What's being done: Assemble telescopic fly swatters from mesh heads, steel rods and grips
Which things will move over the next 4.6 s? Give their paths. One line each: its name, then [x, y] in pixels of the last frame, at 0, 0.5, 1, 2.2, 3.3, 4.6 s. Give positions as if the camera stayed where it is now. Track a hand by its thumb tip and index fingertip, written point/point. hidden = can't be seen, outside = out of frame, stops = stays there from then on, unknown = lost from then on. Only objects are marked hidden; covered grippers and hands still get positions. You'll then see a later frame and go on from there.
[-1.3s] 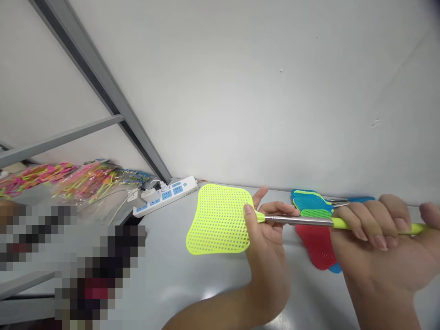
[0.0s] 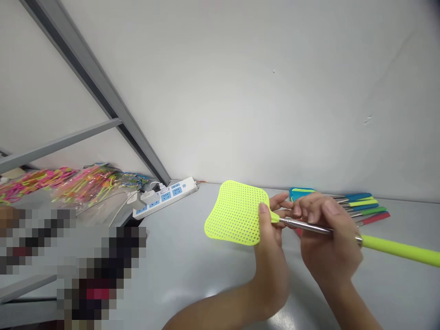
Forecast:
neon yellow telescopic fly swatter: [289, 222] [281, 210] [295, 201] [298, 196] [303, 200] [303, 202]
left hand: [263, 206]/[284, 196] [259, 200]/[257, 183] [255, 194]/[286, 187] [250, 190]/[256, 177] [275, 207]/[277, 183] [274, 200]/[285, 184]
right hand: [328, 205]/[321, 226] [305, 192]/[292, 206] [327, 185]/[308, 196] [328, 186]/[314, 195] [327, 186]/[318, 205] [311, 195]/[300, 216]

